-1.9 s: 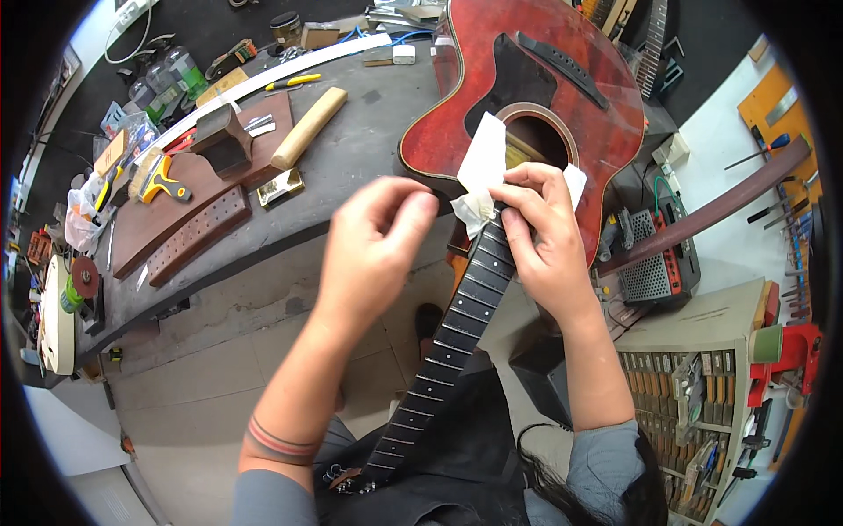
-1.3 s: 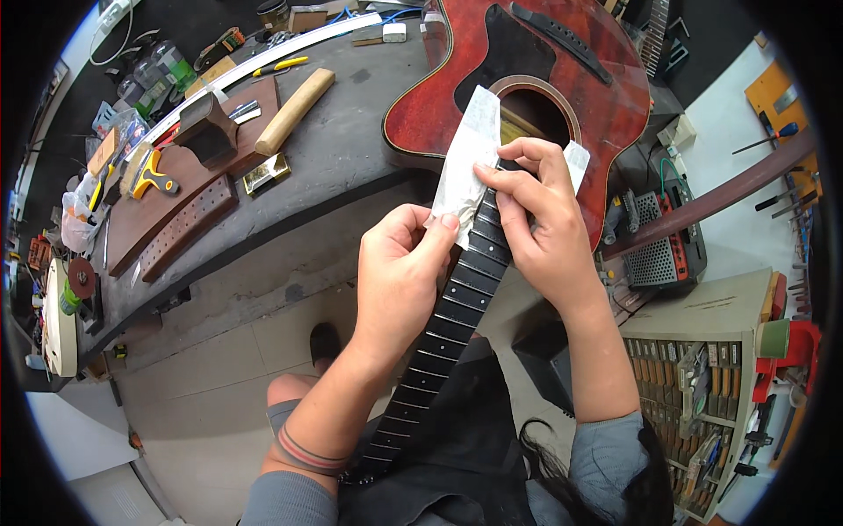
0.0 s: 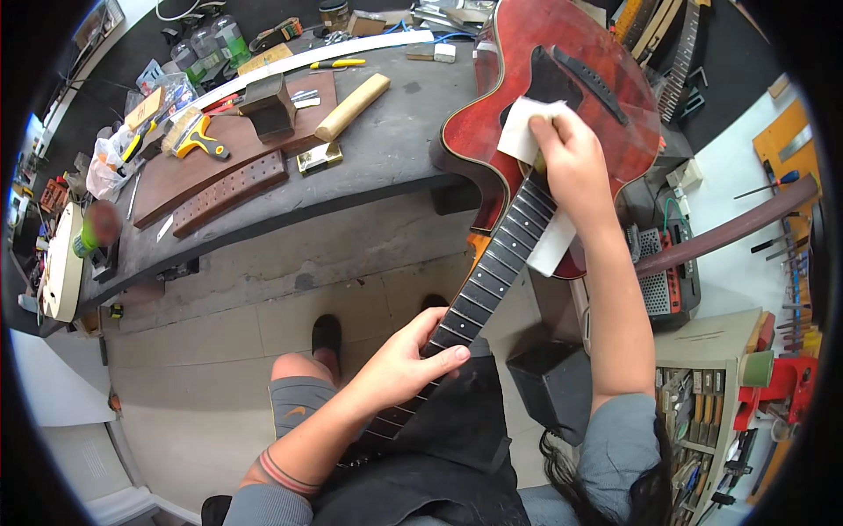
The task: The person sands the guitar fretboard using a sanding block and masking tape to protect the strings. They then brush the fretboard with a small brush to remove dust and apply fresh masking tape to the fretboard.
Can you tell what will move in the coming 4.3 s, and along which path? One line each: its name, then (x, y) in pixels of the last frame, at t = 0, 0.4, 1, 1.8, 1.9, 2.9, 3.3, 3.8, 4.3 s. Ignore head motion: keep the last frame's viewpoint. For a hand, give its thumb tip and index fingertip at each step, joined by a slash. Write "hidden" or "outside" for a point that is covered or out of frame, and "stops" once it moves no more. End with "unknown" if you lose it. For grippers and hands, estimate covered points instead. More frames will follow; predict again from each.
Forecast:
red acoustic guitar: (556, 145) (558, 153) (549, 151) (535, 145) (529, 146) (562, 148) (559, 151) stops
crumpled wide piece of masking tape: (527, 129) (646, 79) (525, 385) (507, 352) (502, 356) (517, 332) hidden hidden hidden
yellow and black paintbrush: (191, 134) (191, 134) (191, 134) (191, 134) (191, 134) (191, 134) (191, 134) (202, 131) (420, 52)
left hand: (466, 346)/(461, 317) (466, 340)/(468, 333) (452, 343)/(456, 329) (419, 366)/(421, 357) (420, 367)/(422, 358) (427, 370)/(429, 361) (343, 287)/(343, 275) (218, 142)/(228, 127) (368, 10)/outside
right hand: (540, 115)/(536, 121) (663, 76)/(653, 61) (527, 369)/(520, 370) (507, 349)/(507, 343) (508, 355)/(509, 350) (516, 344)/(522, 321) (474, 294)/(458, 271) (454, 322)/(455, 292) (440, 320)/(451, 291)

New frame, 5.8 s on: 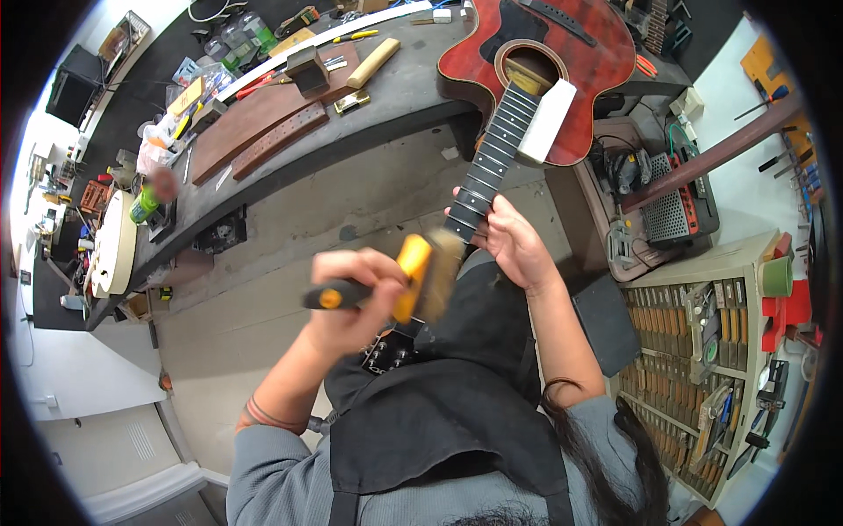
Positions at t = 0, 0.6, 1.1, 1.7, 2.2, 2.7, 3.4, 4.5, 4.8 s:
yellow and black paintbrush: (406, 279) (396, 329) (341, 258) (468, 85) (469, 130) (392, 159) (409, 164) (378, 137) (369, 171)
left hand: (399, 286)/(385, 288) (386, 336)/(382, 336) (357, 280)/(350, 287) (472, 62)/(462, 54) (469, 83)/(460, 77) (440, 126)/(444, 114) (466, 181)/(488, 138) (425, 151)/(423, 156) (441, 179)/(423, 182)
right hand: (493, 215)/(468, 188) (473, 221)/(464, 194) (467, 221)/(466, 196) (457, 219)/(464, 196) (459, 218)/(464, 197) (463, 221)/(468, 197) (470, 230)/(479, 203) (473, 231)/(489, 199) (474, 230)/(487, 198)

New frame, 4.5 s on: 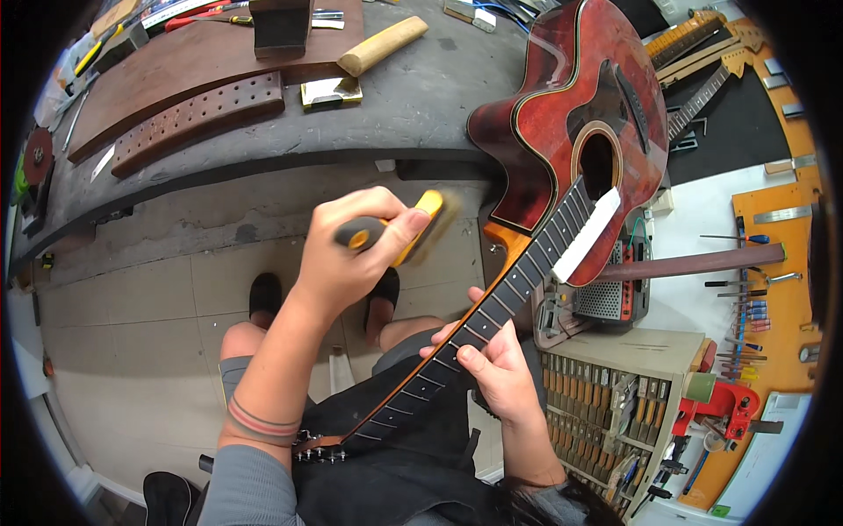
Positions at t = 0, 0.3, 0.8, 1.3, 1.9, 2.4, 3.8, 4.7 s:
red acoustic guitar: (597, 163) (596, 160) (590, 158) (590, 148) (561, 123) (555, 83) (558, 60) (558, 60)
yellow and black paintbrush: (408, 227) (363, 268) (279, 451) (227, 433) (64, 347) (79, 87) outside (367, 2)
left hand: (430, 225)/(418, 226) (432, 263)/(402, 258) (373, 449)/(352, 402) (307, 431)/(294, 381) (146, 338)/(136, 272) (136, 82)/(162, 52) outside (401, 15)/(395, 1)
right hand: (461, 346)/(472, 290) (459, 343)/(469, 287) (564, 271)/(551, 270) (553, 186)/(569, 177) (513, 150)/(524, 154) (492, 87)/(498, 104) (602, 205)/(593, 178) unknown

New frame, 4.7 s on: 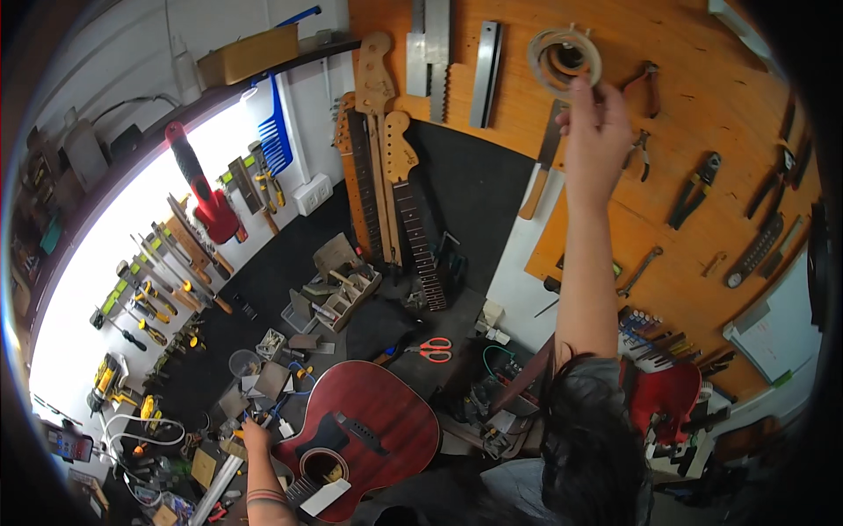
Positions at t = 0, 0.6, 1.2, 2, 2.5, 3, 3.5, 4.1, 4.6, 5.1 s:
roll of masking tape: (569, 62) (314, 432) outside outside (297, 511) (299, 502) (300, 520) outside stops
left hand: (259, 427)/(247, 417) (302, 445)/(312, 433) outside outside (298, 521)/(302, 514) (299, 521)/(301, 515) (285, 521)/(294, 517) (295, 524)/(310, 523) stops
right hand: (573, 80)/(574, 86) (330, 422)/(319, 413) (326, 516)/(308, 515) (303, 518)/(301, 515) (298, 503)/(284, 495) (292, 491)/(292, 491) (316, 515)/(295, 509) (323, 525)/(320, 524) stops

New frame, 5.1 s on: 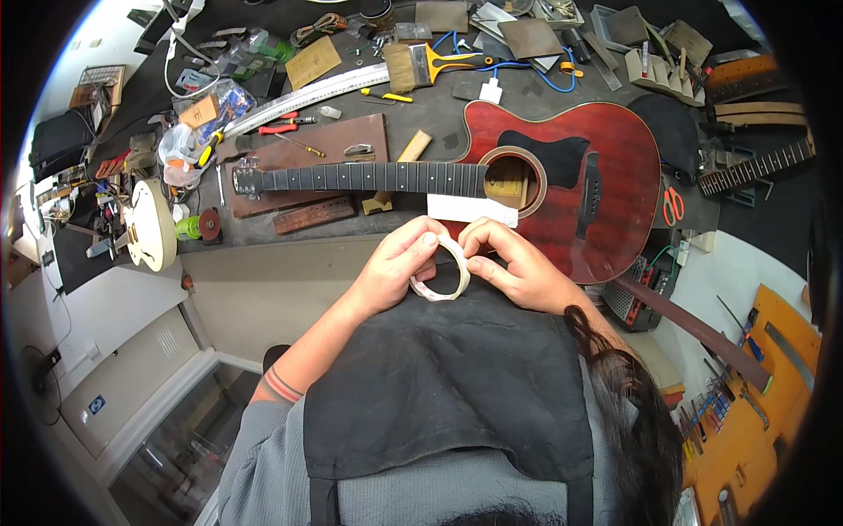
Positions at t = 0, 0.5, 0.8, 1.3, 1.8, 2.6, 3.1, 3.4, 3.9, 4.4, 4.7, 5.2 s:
roll of masking tape: (439, 268) (438, 262) (440, 262) (440, 256) (462, 220) (407, 145) (417, 146) stops
left hand: (432, 233)/(448, 244) (428, 226)/(446, 237) (432, 227)/(446, 240) (431, 217)/(446, 228) (447, 246)/(454, 220) (420, 151)/(418, 145) (427, 157)/(418, 156) stops
right hand: (468, 265)/(468, 257) (470, 254)/(467, 243) (472, 250)/(475, 240) (481, 247)/(485, 235) (491, 208)/(495, 211) (502, 158)/(500, 164) (501, 160)/(501, 166) (501, 161)/(502, 167) (502, 163)/(502, 169) (502, 163)/(502, 168) (501, 162)/(501, 171) (498, 161)/(493, 172)

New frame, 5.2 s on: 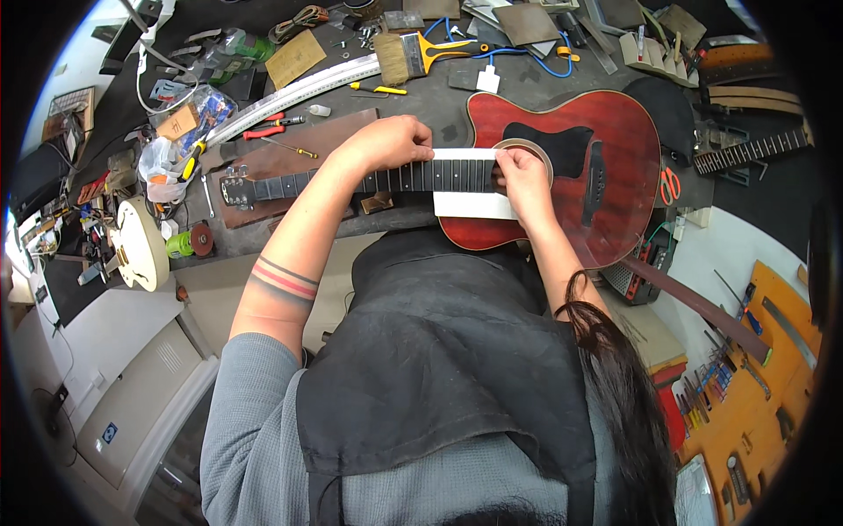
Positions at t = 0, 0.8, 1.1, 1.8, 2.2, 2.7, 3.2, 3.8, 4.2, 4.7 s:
roll of masking tape: (419, 142) hidden hidden hidden hidden (408, 125) (404, 123) (401, 127) (404, 123) (393, 123)
narrow strip of masking tape: (465, 154) (435, 155) (438, 157) (454, 156) (461, 156) (449, 156) (435, 157) stops
left hand: (429, 158)/(422, 154) (424, 158)/(418, 152) (421, 158)/(417, 153) (424, 153)/(418, 151) (403, 155)/(396, 146) (426, 153)/(412, 127) (421, 152)/(411, 132) (417, 153)/(404, 132) (421, 152)/(408, 130) (416, 142)/(397, 125)
right hand: (499, 151)/(495, 162) (439, 151)/(442, 148) (429, 152)/(432, 145) (432, 151)/(434, 145) (432, 150)/(428, 146) (433, 151)/(426, 139) stops

